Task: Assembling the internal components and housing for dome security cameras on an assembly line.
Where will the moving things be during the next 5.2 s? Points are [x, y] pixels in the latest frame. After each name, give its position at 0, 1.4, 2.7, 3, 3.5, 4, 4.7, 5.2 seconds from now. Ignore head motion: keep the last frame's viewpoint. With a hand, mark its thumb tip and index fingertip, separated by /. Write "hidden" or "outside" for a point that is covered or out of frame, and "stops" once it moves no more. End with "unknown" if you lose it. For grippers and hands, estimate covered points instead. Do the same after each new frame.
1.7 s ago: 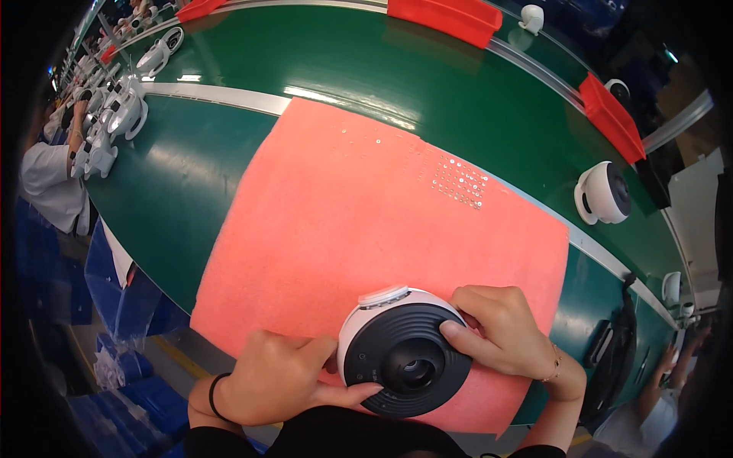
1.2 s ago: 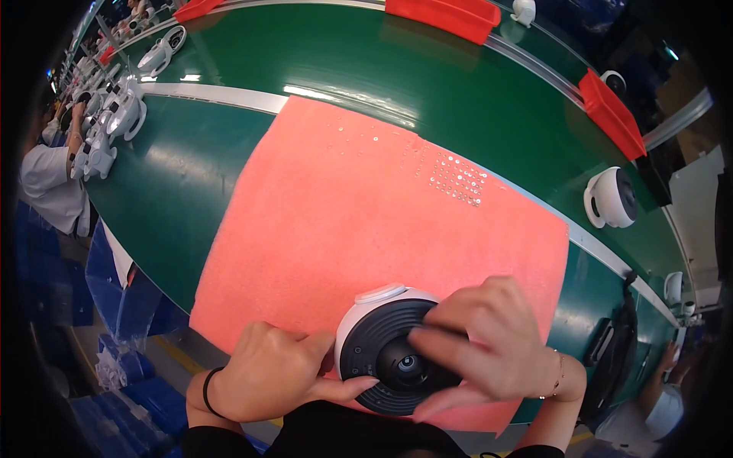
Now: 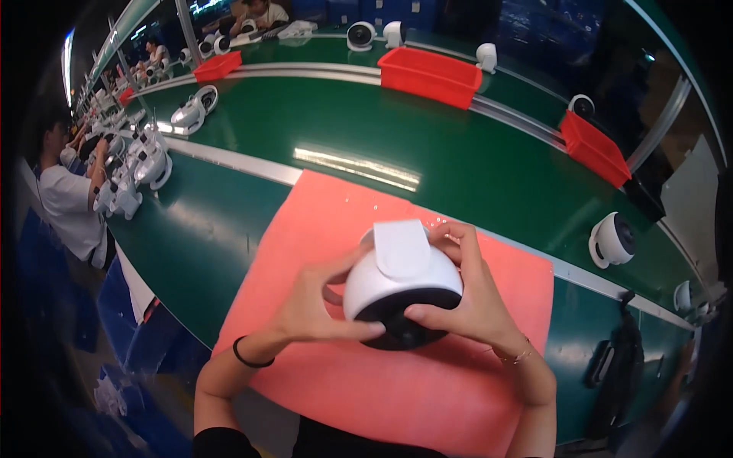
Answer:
white dome camera with black face: [402, 286] [589, 209] stops
left hand: [374, 325]/[373, 245] [425, 232]/[428, 220] stops
right hand: [407, 318]/[435, 230] [446, 204]/[452, 187] [419, 235]/[424, 222] stops

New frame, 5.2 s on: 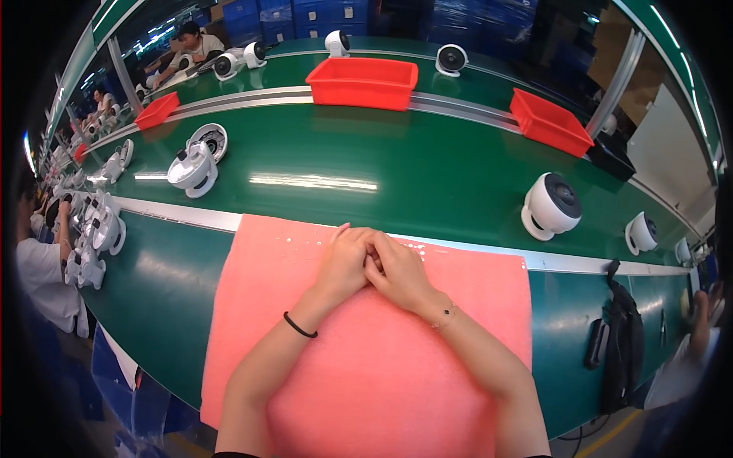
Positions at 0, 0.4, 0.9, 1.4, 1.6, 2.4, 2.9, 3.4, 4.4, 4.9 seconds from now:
white dome camera with black face: [197, 161] [197, 161] [197, 161] [210, 161] [211, 156] [321, 155] [311, 337] [387, 407] [375, 393] [388, 415]
left hand: [377, 258]/[378, 244] [377, 259]/[377, 244] [231, 172]/[239, 177] [210, 174]/[215, 176] [205, 166]/[213, 170] [262, 137]/[307, 153] [326, 273]/[348, 269] [342, 360]/[345, 333] [315, 428]/[317, 399] outside/[349, 457]
right hand: [370, 260]/[372, 249] [370, 258]/[373, 247] [364, 272]/[364, 265] [363, 271]/[362, 264] [364, 272]/[359, 258] [452, 220]/[430, 192] [422, 384]/[424, 325] [433, 448]/[436, 405] [440, 348]/[416, 335] outside/[433, 388]

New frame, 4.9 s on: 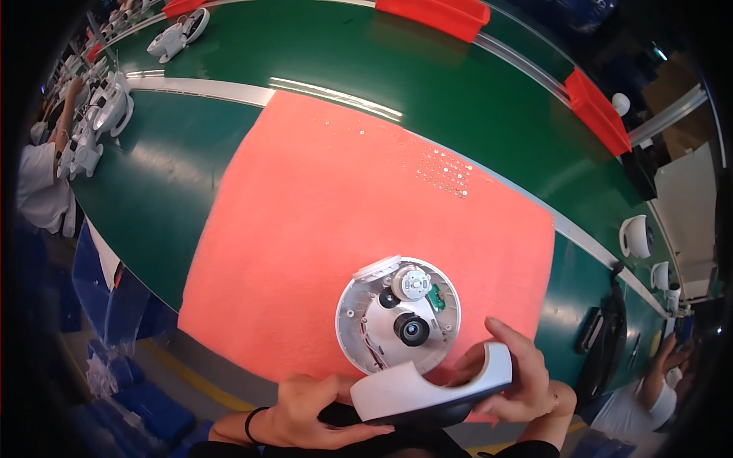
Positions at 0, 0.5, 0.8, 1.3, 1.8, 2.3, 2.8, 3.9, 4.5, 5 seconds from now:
white dome camera with black face: [410, 341] [410, 331] [409, 326] [404, 325] [401, 321] [397, 323] [397, 324] [413, 81] [484, 84] [506, 107]
left hand: [386, 426]/[369, 390] [376, 422]/[359, 373] [344, 376]/[328, 336] [376, 393]/[349, 335] [369, 368]/[313, 355] [359, 365]/[309, 353] [364, 364]/[312, 348] [298, 75]/[349, 77] [410, 47]/[417, 68] [441, 88]/[440, 96]
right hand: [463, 410]/[489, 313] [454, 398]/[468, 288] [456, 388]/[443, 268] [450, 385]/[435, 279] [433, 283]/[448, 283] [418, 355]/[425, 298] [418, 385]/[400, 325] [357, 179]/[443, 77] [457, 98]/[464, 87] [505, 108]/[474, 105]

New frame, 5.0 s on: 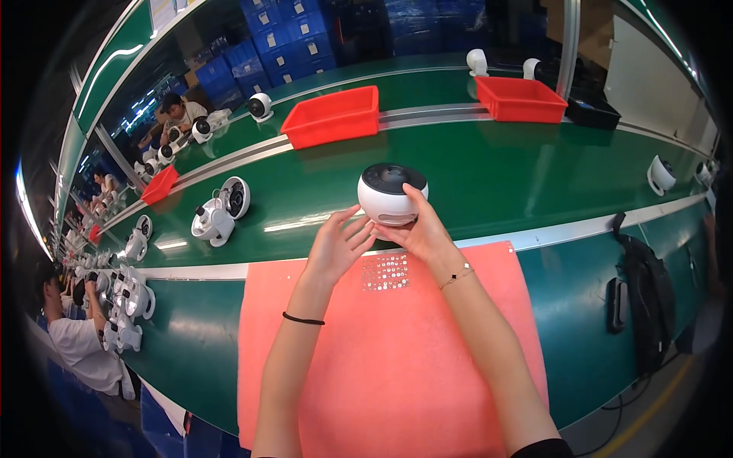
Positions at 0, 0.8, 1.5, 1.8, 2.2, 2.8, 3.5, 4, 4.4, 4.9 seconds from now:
white dome camera with black face: [393, 196] [449, 213] stops
white dome camera with black face: [219, 212] [219, 212] [261, 197] [254, 229] [299, 281] [397, 421] [400, 413] [395, 415] [386, 413] [374, 411]
left hand: [347, 210]/[360, 209] [268, 220]/[255, 227] [224, 220]/[228, 217] [226, 231]/[243, 233] [234, 254]/[263, 254] [397, 368]/[382, 375] outside/[357, 437] [360, 455]/[328, 425] [350, 438]/[319, 418] [339, 431]/[308, 417]
right hand: [408, 187]/[394, 195] [330, 326]/[317, 303] [324, 353]/[300, 331] [340, 293]/[306, 270] [405, 313]/[401, 319] outside/[424, 443] [407, 423]/[388, 379] [394, 425]/[389, 387] [389, 388]/[413, 378] [391, 379]/[420, 373]

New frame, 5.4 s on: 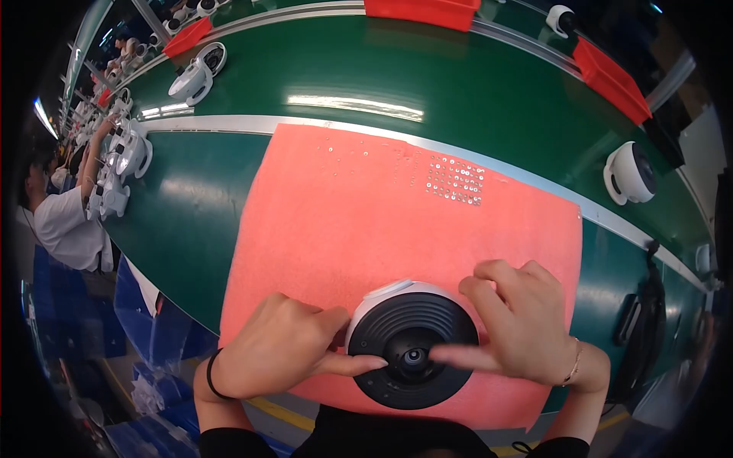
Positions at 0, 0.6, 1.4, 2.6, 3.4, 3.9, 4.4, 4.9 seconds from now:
white dome camera with black face: [411, 346] [409, 346] [413, 308] [481, 64] [594, 151] stops
white dome camera with black face: [196, 76] [196, 76] [196, 76] [196, 76] [196, 76] [196, 76] [262, 38] outside
left hand: [376, 366]/[325, 342] [374, 369]/[321, 340] [392, 371]/[377, 269] [422, 49]/[428, 64] [467, 70]/[472, 63] [296, 73]/[282, 89] [248, 73]/[251, 74] [222, 87]/[244, 84]
right hand: [439, 340]/[474, 309] [417, 393]/[400, 368] [419, 371]/[440, 262] [473, 71]/[490, 80] [475, 76]/[437, 52] [317, 232]/[321, 181] [313, 238]/[310, 188] [388, 149]/[373, 95]

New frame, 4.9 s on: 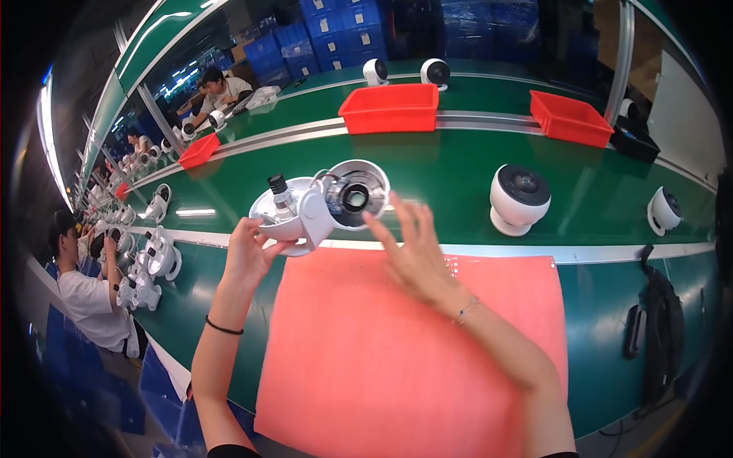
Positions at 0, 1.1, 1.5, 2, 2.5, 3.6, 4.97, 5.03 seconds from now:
white dome camera with black face: [314, 206] [428, 410] [419, 419] [419, 414] [413, 415] [408, 387] [440, 196] [446, 196]
left hand: [259, 218]/[272, 213] [385, 379]/[397, 369] outside/[373, 430] [395, 453]/[368, 422] [385, 441]/[356, 422] [396, 429]/[390, 368] [411, 195]/[400, 193] [409, 197]/[389, 187]
right hand: [389, 257]/[372, 220] [459, 437]/[455, 386] [448, 443]/[451, 396] [443, 414]/[454, 389] [445, 403]/[472, 388] [431, 415]/[427, 356] [452, 193]/[468, 190] [456, 195]/[491, 180]

